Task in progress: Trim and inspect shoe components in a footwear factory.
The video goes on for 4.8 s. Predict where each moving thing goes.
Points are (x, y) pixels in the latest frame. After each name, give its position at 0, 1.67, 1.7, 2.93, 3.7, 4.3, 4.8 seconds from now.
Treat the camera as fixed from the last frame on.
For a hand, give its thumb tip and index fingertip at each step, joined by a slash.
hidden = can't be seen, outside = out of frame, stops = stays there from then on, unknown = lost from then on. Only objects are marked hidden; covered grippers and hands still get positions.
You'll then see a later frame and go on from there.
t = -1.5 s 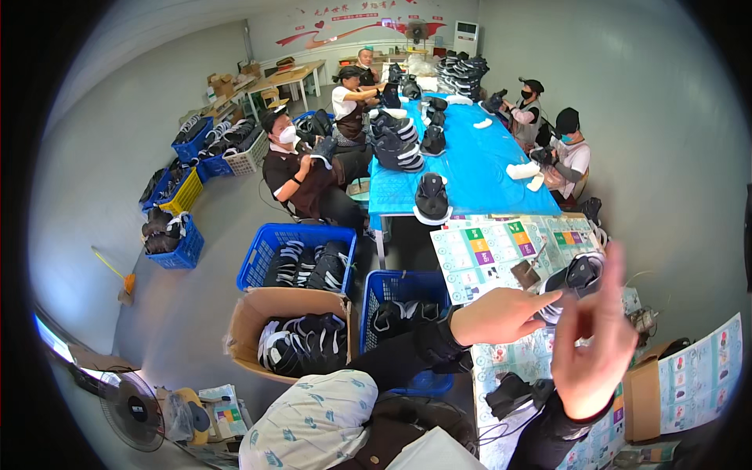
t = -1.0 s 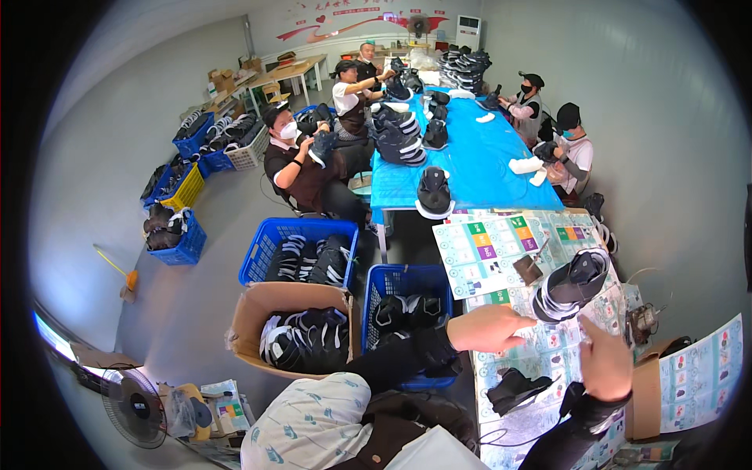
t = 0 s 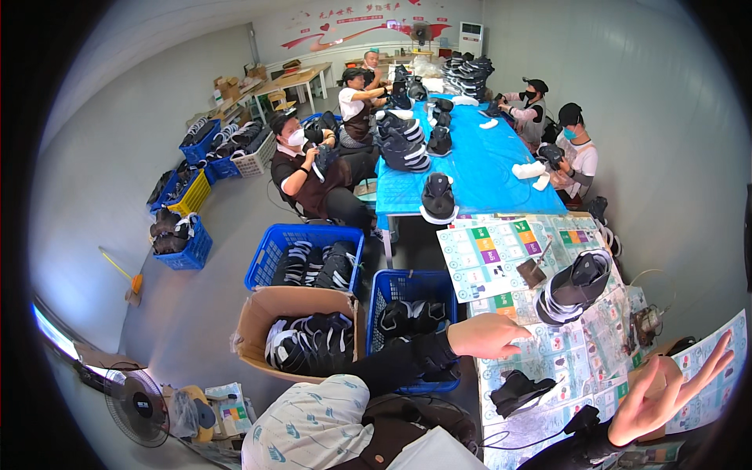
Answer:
left hand: (517, 351)/(527, 333) (509, 393)/(512, 386) (507, 394)/(512, 387) (452, 379)/(461, 363) (543, 408)/(578, 374) (569, 414)/(582, 405) (499, 322)/(502, 334)
right hand: (671, 348)/(669, 351) (539, 447)/(539, 446) (539, 443)/(539, 443) (495, 414)/(505, 408) (534, 410)/(572, 387) (624, 459)/(625, 444) (532, 331)/(522, 329)

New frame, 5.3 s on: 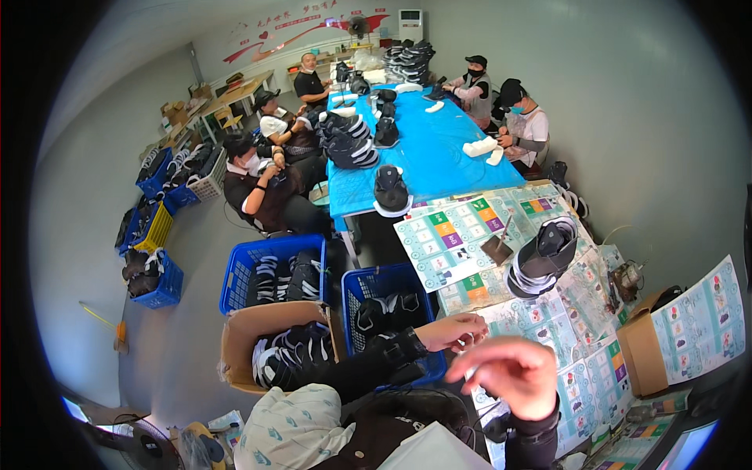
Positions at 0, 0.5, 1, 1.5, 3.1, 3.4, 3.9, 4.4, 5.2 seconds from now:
left hand: (479, 323)/(484, 330) (508, 380)/(498, 403) (492, 375)/(492, 386) (502, 384)/(505, 388) (451, 361)/(464, 353) (471, 371)/(480, 363) (235, 357)/(269, 366) outside/(273, 452) (349, 354)/(364, 346)
right hand: (478, 364)/(467, 358) (499, 396)/(508, 383) outside unknown

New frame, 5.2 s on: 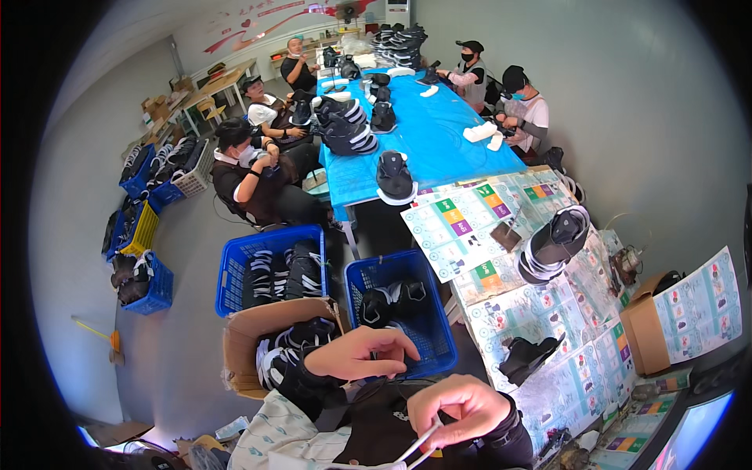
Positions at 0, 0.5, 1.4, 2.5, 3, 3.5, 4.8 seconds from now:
left hand: (400, 369)/(414, 357) (219, 280)/(221, 263) (504, 440)/(542, 407) outside/(297, 463) (273, 453)/(299, 439) (289, 420)/(308, 413) (509, 465)/(512, 456)
right hand: (429, 445)/(423, 435) (430, 435)/(384, 407) (594, 435)/(618, 378) outside (692, 399)/(698, 387) (551, 454)/(567, 379) unknown

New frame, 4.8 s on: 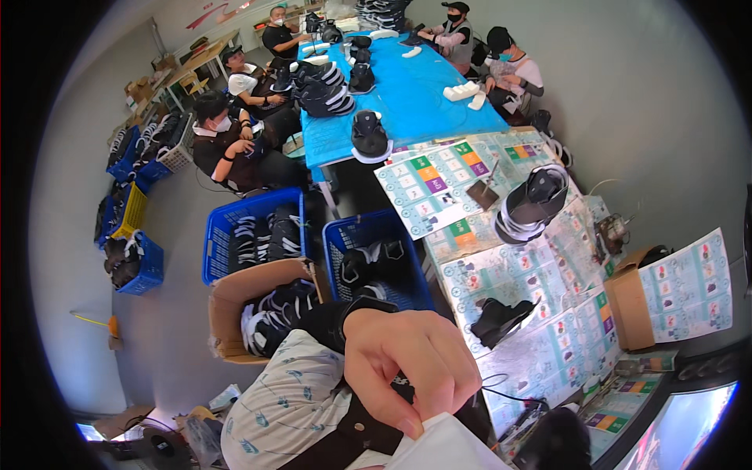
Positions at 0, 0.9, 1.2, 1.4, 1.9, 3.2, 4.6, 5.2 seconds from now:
black sneaker with white sole: (502, 321) (502, 321) (502, 321) (502, 321) (516, 317) (531, 324) (510, 312) (510, 312)
black spray gun with hoses: (532, 410) (532, 410) (532, 410) (532, 410) hidden (532, 403) (531, 387) (535, 381)
left hand: (402, 433)/(412, 423) (427, 387)/(438, 379) (484, 318)/(485, 311) (476, 332)/(476, 325) (498, 335)/(502, 319) (493, 276)/(504, 255) (501, 314)/(503, 307) (513, 297)/(513, 284)

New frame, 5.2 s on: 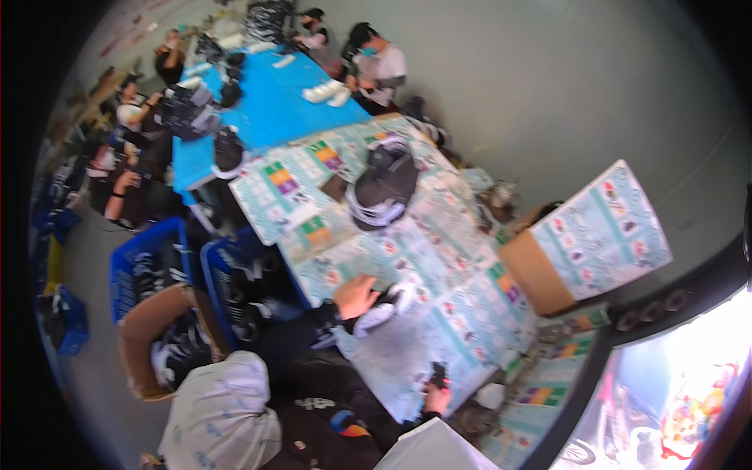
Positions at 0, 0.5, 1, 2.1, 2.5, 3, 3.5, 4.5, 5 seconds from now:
black sneaker with white sole: (380, 308) (380, 308) (380, 308) (391, 320) (384, 320) stops
black spray gun with hoses: (438, 376) (441, 375) (438, 379) (419, 366) (457, 381) (469, 394) (503, 429) (449, 396) (440, 390)
left hand: (377, 291)/(374, 277) (343, 280)/(344, 277) (351, 297)/(349, 292) (388, 303)/(387, 292) (167, 180)/(185, 158) (458, 457)/(476, 442) (479, 422)/(481, 420) (348, 362)/(346, 357) (354, 343)/(345, 340)
right hand: (430, 381)/(432, 380) (432, 383)/(435, 379) (431, 388)/(433, 376) (412, 374)/(416, 363) (446, 389)/(459, 385) (452, 379)/(458, 373) unknown

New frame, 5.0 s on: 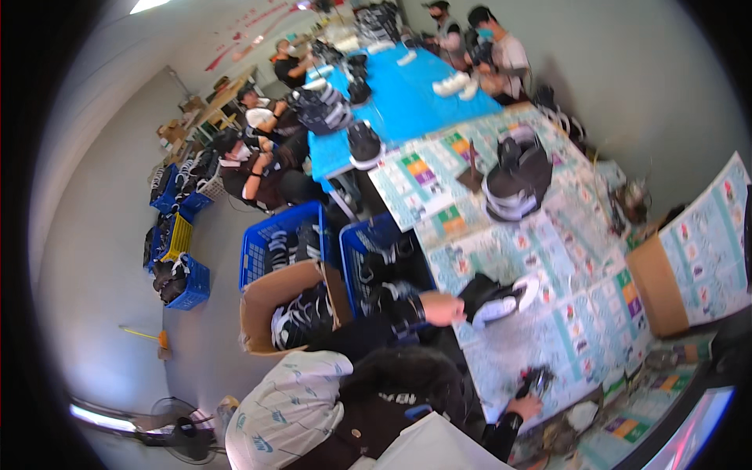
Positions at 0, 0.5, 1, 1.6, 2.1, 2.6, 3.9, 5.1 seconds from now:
black sneaker with white sole: (497, 300) (497, 300) (497, 300) (496, 305) (498, 306) (497, 305) (510, 310) (526, 302)
black spray gun with hoses: (536, 383) (531, 385) (535, 382) (493, 339) (504, 338) (485, 350) (502, 337) (509, 344)
left hand: (463, 315)/(456, 312) (395, 147)/(387, 199) (503, 269)/(506, 258) (521, 287)/(521, 273) (525, 287)/(522, 274) (527, 287)/(522, 272) (538, 302)/(536, 291) (518, 296)/(521, 290)
right hand: (522, 394)/(529, 397) (520, 396)/(534, 396) (529, 384)/(535, 383) (503, 342)/(502, 340) (508, 347)/(507, 344) (496, 356)/(496, 353) (504, 346)/(505, 343) (509, 352)/(511, 347)

